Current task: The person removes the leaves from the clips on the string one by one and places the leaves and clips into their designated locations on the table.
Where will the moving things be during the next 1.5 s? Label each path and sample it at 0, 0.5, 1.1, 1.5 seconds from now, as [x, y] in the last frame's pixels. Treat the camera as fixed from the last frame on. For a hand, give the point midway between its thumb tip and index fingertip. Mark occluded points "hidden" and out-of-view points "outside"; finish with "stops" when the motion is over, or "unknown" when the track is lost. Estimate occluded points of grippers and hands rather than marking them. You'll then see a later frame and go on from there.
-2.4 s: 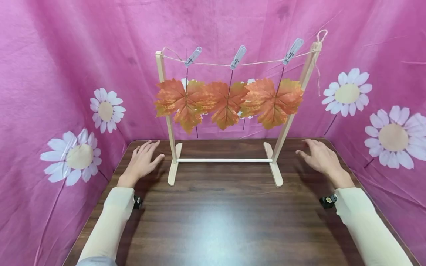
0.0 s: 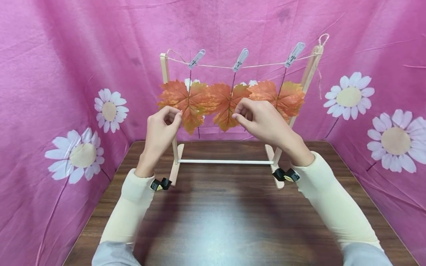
left hand: [183, 114] [189, 98] [192, 79] [191, 70]
right hand: [240, 115] [224, 96] [210, 61] [207, 45]

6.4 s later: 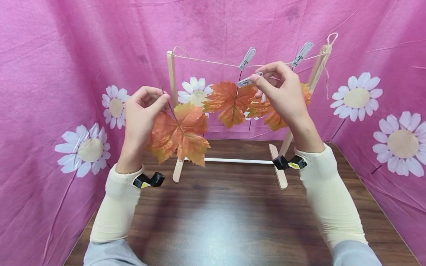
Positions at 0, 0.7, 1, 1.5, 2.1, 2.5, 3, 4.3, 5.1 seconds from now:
orange maple leaf: [180, 133] [210, 140] [223, 139] [234, 144] [236, 151] [235, 157] [233, 162] [229, 182] [229, 186]
pale gray clothespin: [249, 81] [261, 95] [265, 102] [274, 108] [290, 120] [297, 128] [304, 135] [302, 148] [297, 153]
left hand: [169, 94] [181, 113] [189, 123] [201, 136] [204, 145] [205, 152] [204, 159] [202, 177] [207, 185]
right hand: [258, 73] [271, 90] [273, 94] [282, 106] [295, 122] [301, 130] [309, 136] [307, 149] [303, 155]

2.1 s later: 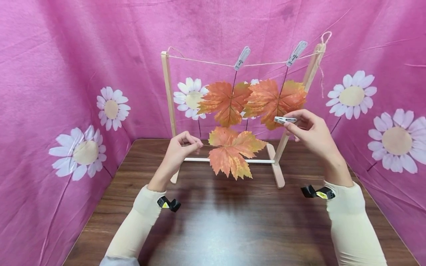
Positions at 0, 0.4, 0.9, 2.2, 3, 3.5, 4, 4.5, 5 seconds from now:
orange maple leaf: [232, 151] [232, 157] [230, 162] [227, 182] [227, 186] stops
pale gray clothespin: [285, 120] [293, 127] [300, 134] [298, 147] [293, 152] [292, 155] stops
left hand: [201, 146] [201, 152] [201, 159] [200, 177] [205, 185] [202, 189] [202, 190] [201, 188] [199, 177]
right hand: [291, 121] [297, 129] [305, 134] [303, 148] [299, 154] [298, 157] [298, 158] [299, 158] [302, 155]

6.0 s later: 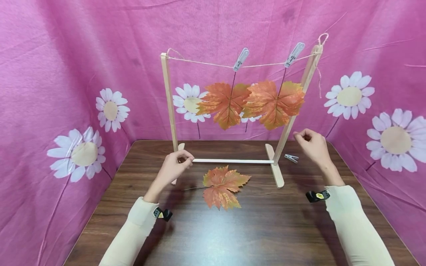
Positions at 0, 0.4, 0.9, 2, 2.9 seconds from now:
left hand: [196, 161] [196, 151] [201, 138] [216, 106] [233, 79]
right hand: [304, 137] [299, 129] [286, 121] [260, 100] [261, 54]

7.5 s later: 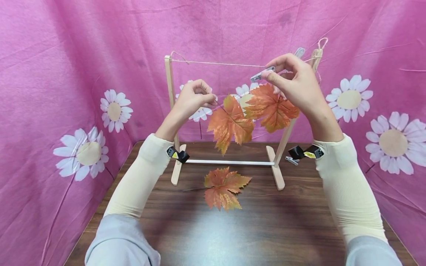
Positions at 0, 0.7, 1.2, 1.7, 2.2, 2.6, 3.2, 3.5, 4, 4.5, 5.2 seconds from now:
orange maple leaf: [230, 123] [232, 127] [229, 131] [228, 139] [225, 145] [224, 148] [224, 156] [225, 160] [224, 170] [224, 177] [223, 183]
pale gray clothespin: [262, 74] [271, 92] [278, 102] [284, 115] [289, 127] [295, 134] [297, 143] [296, 147] [294, 154] [291, 159] [289, 163]
left hand: [216, 95] [206, 113] [202, 120] [199, 130] [195, 137] [193, 144] [194, 152] [196, 157] [197, 167] [197, 173] [202, 179]
right hand: [271, 69] [278, 86] [284, 101] [289, 117] [295, 130] [300, 136] [305, 143] [302, 149] [299, 157] [296, 162] [294, 166]

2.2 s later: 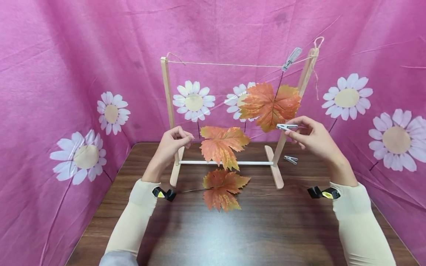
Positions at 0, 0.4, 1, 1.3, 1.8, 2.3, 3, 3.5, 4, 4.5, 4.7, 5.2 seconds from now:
orange maple leaf: [223, 146] [222, 149] [222, 157] [223, 161] [223, 171] [223, 178] [222, 184] stops
pale gray clothespin: [287, 127] [293, 133] [296, 142] [294, 147] [292, 154] [290, 159] [288, 163] [290, 165] [289, 167] stops
left hand: [192, 139] [191, 145] [192, 153] [194, 158] [195, 168] [195, 175] [201, 181] [201, 183] [200, 185] [200, 182] [200, 179] [199, 170]
right hand: [293, 130] [298, 136] [303, 143] [301, 148] [298, 156] [295, 162] [293, 166] [294, 168] [294, 169] [294, 169] [294, 168] [297, 161]

